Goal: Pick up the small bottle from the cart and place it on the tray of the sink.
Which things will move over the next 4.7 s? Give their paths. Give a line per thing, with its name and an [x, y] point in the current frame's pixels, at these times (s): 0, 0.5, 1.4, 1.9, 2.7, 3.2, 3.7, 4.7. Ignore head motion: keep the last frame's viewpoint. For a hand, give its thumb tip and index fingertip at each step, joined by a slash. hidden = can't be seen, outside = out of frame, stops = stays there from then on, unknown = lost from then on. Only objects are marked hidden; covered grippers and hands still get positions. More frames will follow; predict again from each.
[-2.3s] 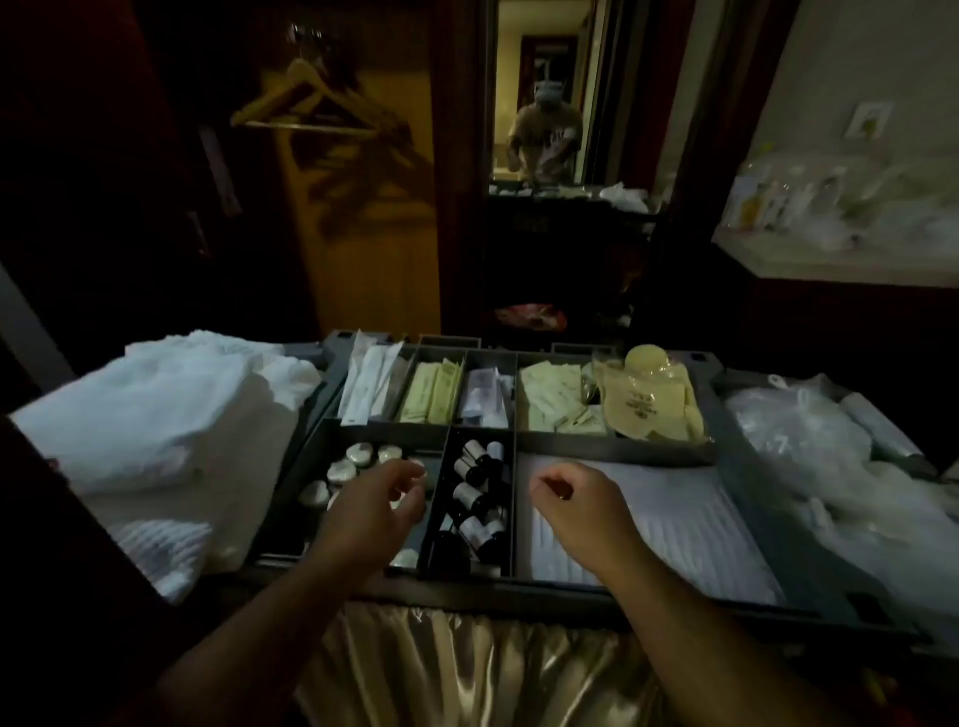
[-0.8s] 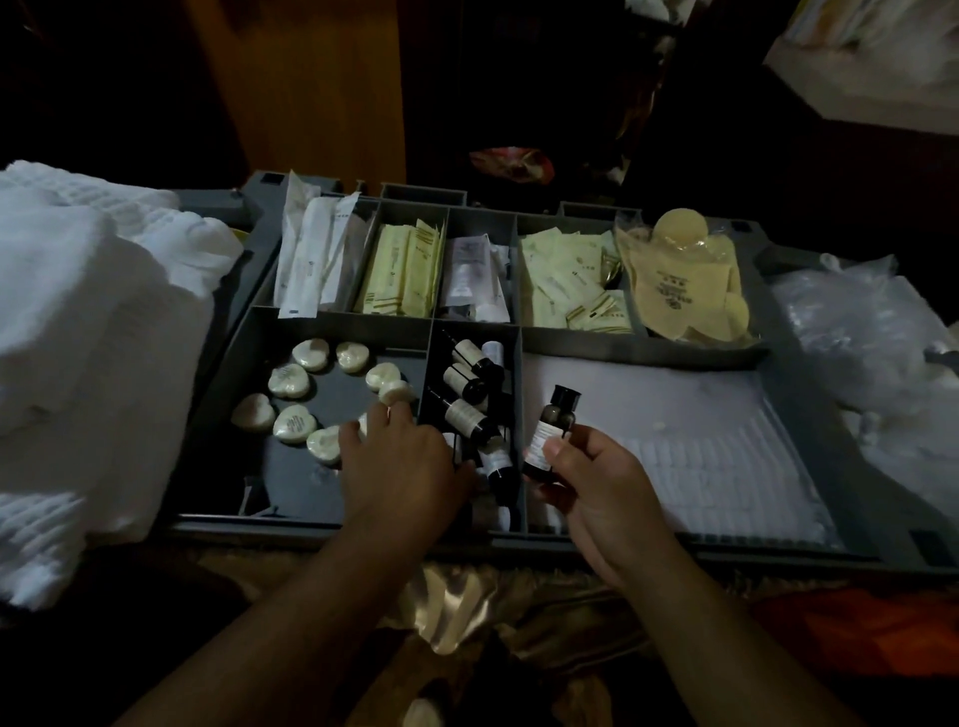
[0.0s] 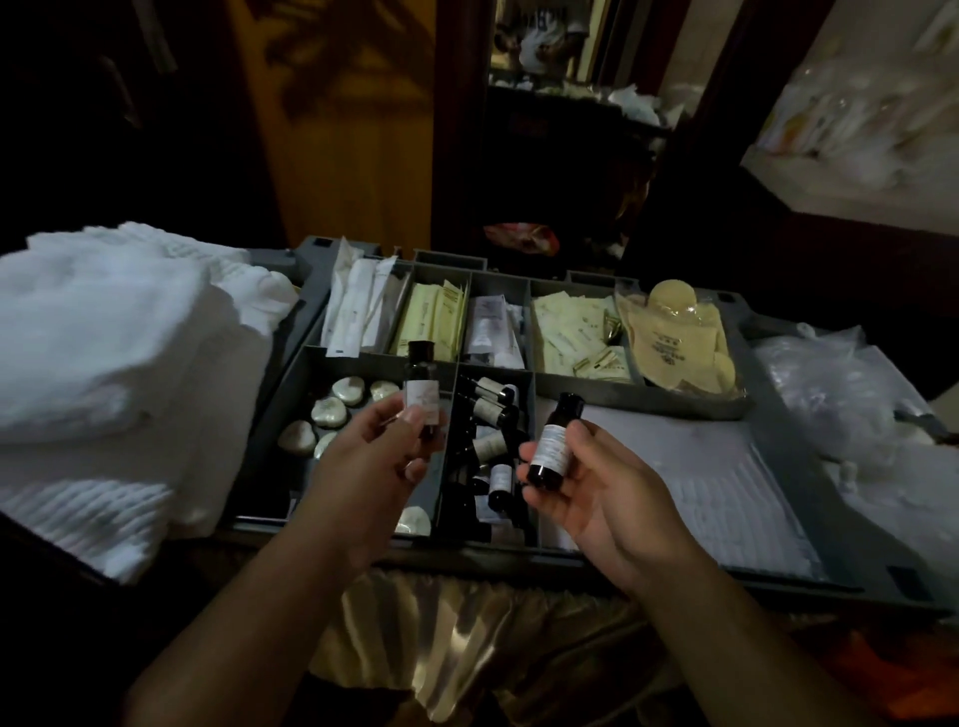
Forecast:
small dark bottle with grey label: [553, 445] [558, 362] [480, 474] outside hidden hidden hidden hidden
small dark bottle with white label: [421, 391] [420, 339] [363, 520] outside hidden hidden hidden hidden
left hand: [418, 413]/[429, 402] [452, 358]/[427, 312] [410, 538]/[312, 452] unknown
right hand: [566, 427]/[539, 430] [569, 351]/[554, 301] [492, 463]/[473, 414] outside unknown

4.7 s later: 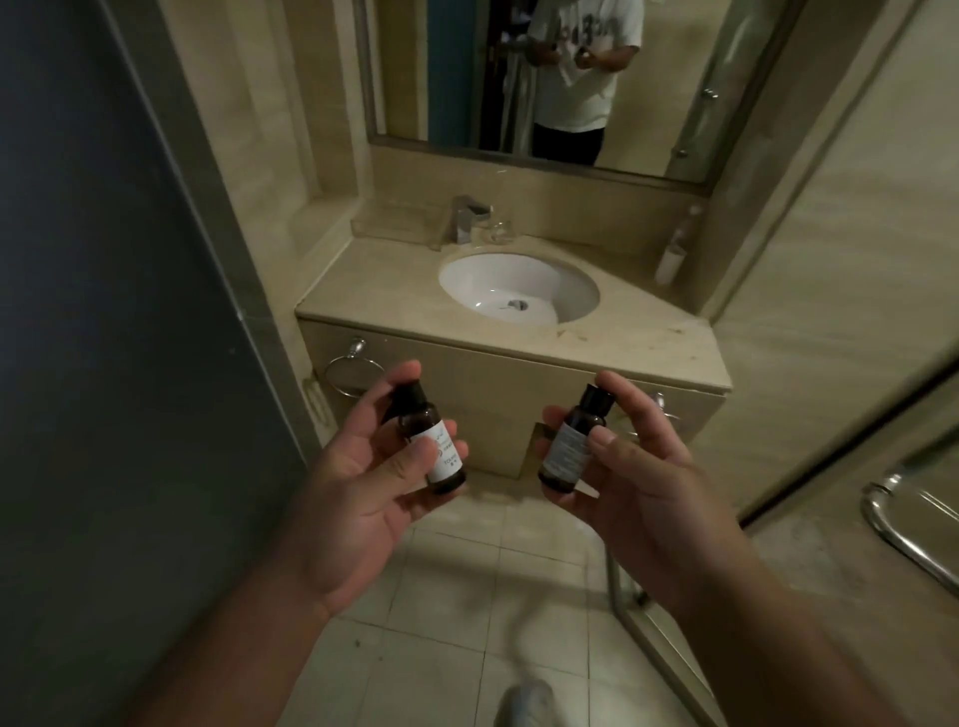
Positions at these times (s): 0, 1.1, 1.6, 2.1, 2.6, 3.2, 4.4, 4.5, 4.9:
small dark bottle with grey label: [574, 441] [487, 219] [439, 141] [440, 148] [435, 150] [423, 158] [424, 185] stops
small dark bottle with white label: [429, 438] [408, 216] [388, 163] [389, 138] [388, 153] [383, 150] [399, 188] stops
left hand: [450, 456]/[424, 370] [410, 201]/[399, 189] [384, 159]/[384, 139] [390, 126]/[389, 139] [384, 153]/[389, 144] [389, 157]/[383, 145] [404, 193]/[395, 187] stops
right hand: [590, 441]/[588, 377] [497, 206]/[475, 201] [448, 130]/[442, 153] [450, 150]/[439, 146] [437, 157]/[431, 155] [422, 161]/[421, 168] [422, 198]/[423, 187] stops

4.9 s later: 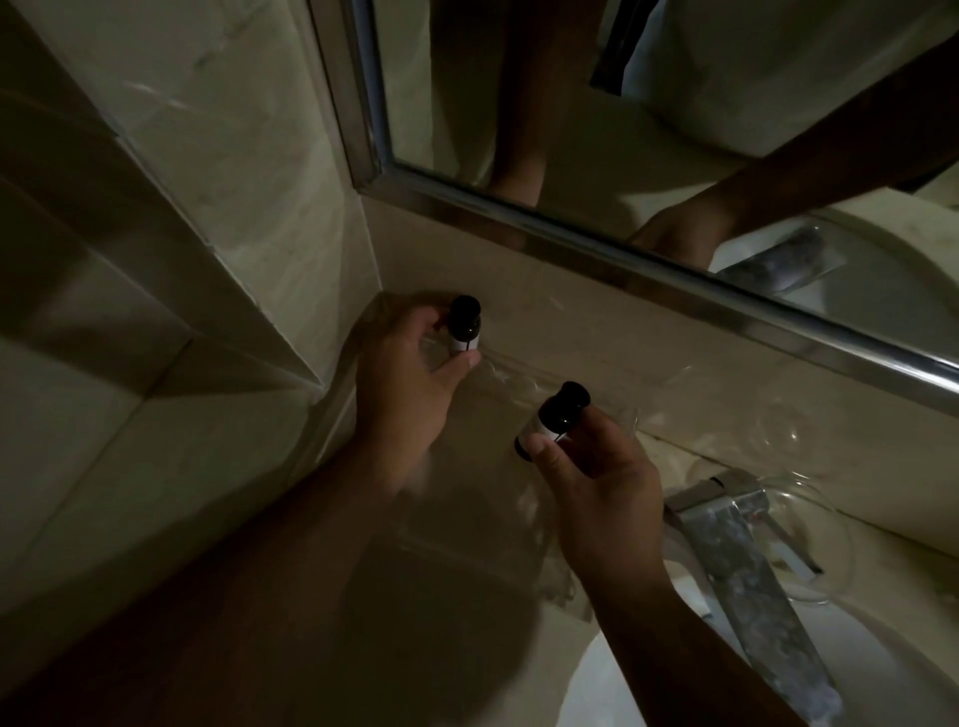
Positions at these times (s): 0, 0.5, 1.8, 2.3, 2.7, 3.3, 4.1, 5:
small dark bottle with grey label: [550, 421] [525, 387] [519, 346] [513, 350] [513, 350] [513, 350] hidden hidden
left hand: [476, 349]/[449, 318] [449, 376]/[423, 331] [398, 410]/[380, 352] [390, 434]/[370, 363] [377, 496]/[358, 392] unknown
right hand: [534, 447]/[549, 403] [507, 411]/[527, 366] [514, 355]/[534, 343] [509, 402]/[548, 370] [569, 490]/[626, 424] unknown

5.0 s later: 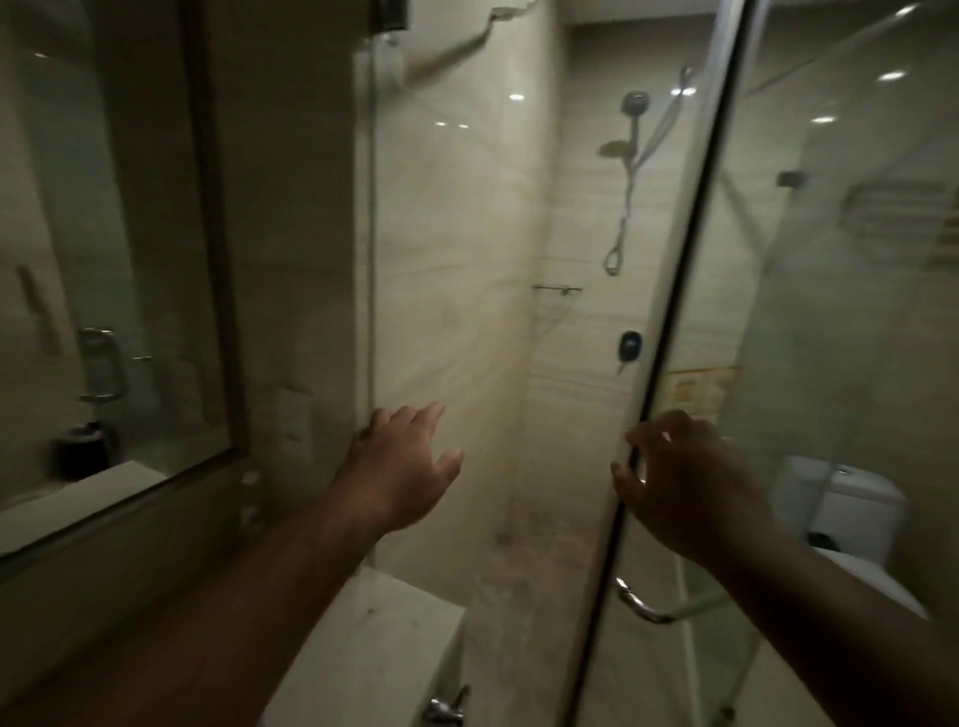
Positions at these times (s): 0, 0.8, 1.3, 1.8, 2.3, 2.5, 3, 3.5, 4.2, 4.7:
left hand: [463, 442]/[439, 397] outside outside unknown
right hand: [618, 477]/[641, 463] outside unknown

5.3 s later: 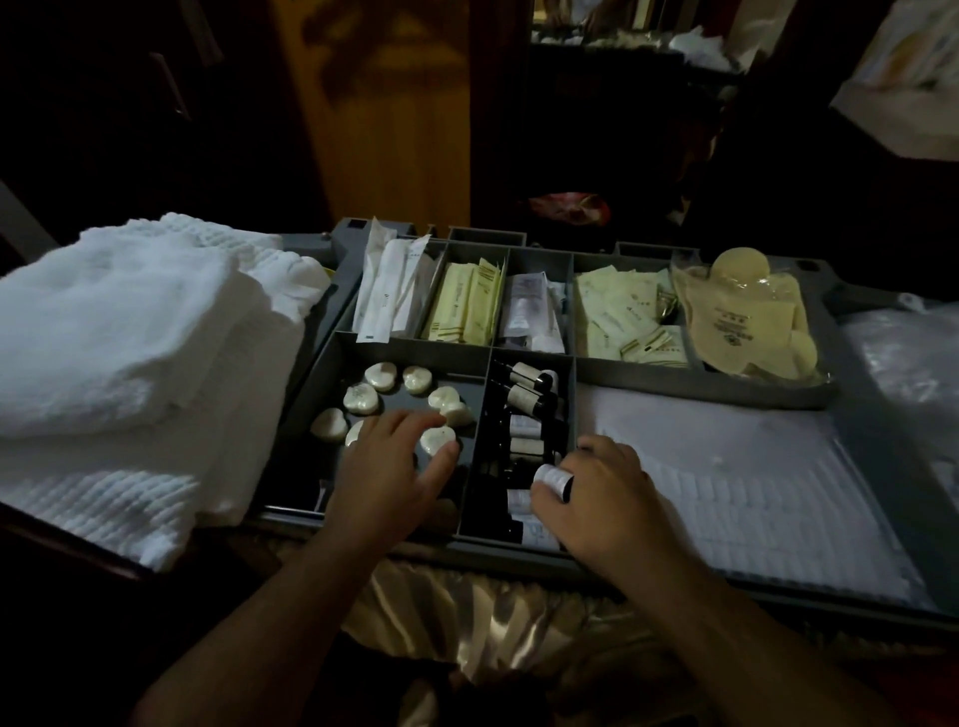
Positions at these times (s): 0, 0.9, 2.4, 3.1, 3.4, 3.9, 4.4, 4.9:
small dark bottle with pale lilac label: [553, 481] [599, 439] [605, 445] [501, 503] [365, 691] hidden hidden hidden
small dark bottle with cream label: [524, 448] [524, 452] [474, 422] [344, 533] outside hidden hidden hidden
left hand: [452, 443]/[444, 417] [510, 464]/[502, 431] [471, 400]/[485, 386] [363, 539]/[358, 461] outside unknown
right hand: [538, 479]/[554, 489] [585, 443]/[595, 432] [605, 433]/[601, 419] [495, 501]/[497, 458] outside/[356, 603] unknown

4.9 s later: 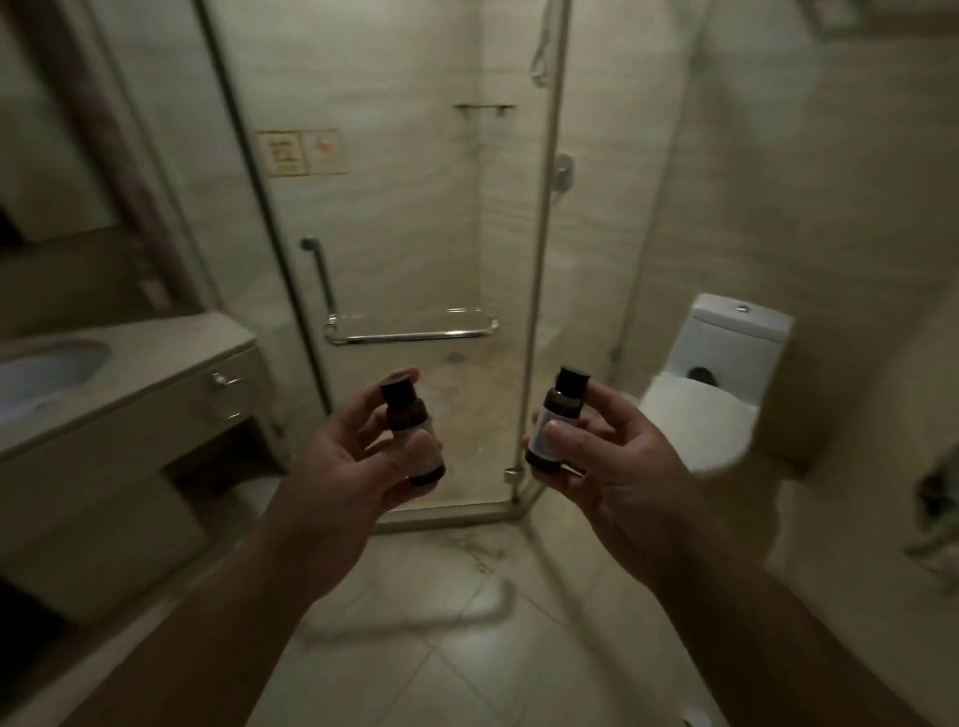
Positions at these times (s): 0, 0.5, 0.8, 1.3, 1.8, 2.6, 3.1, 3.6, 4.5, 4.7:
small dark bottle with pale lilac label: [556, 421] [219, 323] [104, 297] outside outside outside outside outside outside outside
small dark bottle with cream label: [412, 432] [75, 365] outside outside outside outside outside outside outside outside
left hand: [435, 447]/[419, 377] [88, 372]/[72, 317] outside outside outside outside outside outside outside outside
right hand: [552, 437]/[555, 382] [207, 333]/[212, 296] [92, 304]/[97, 268] outside outside outside outside outside outside outside

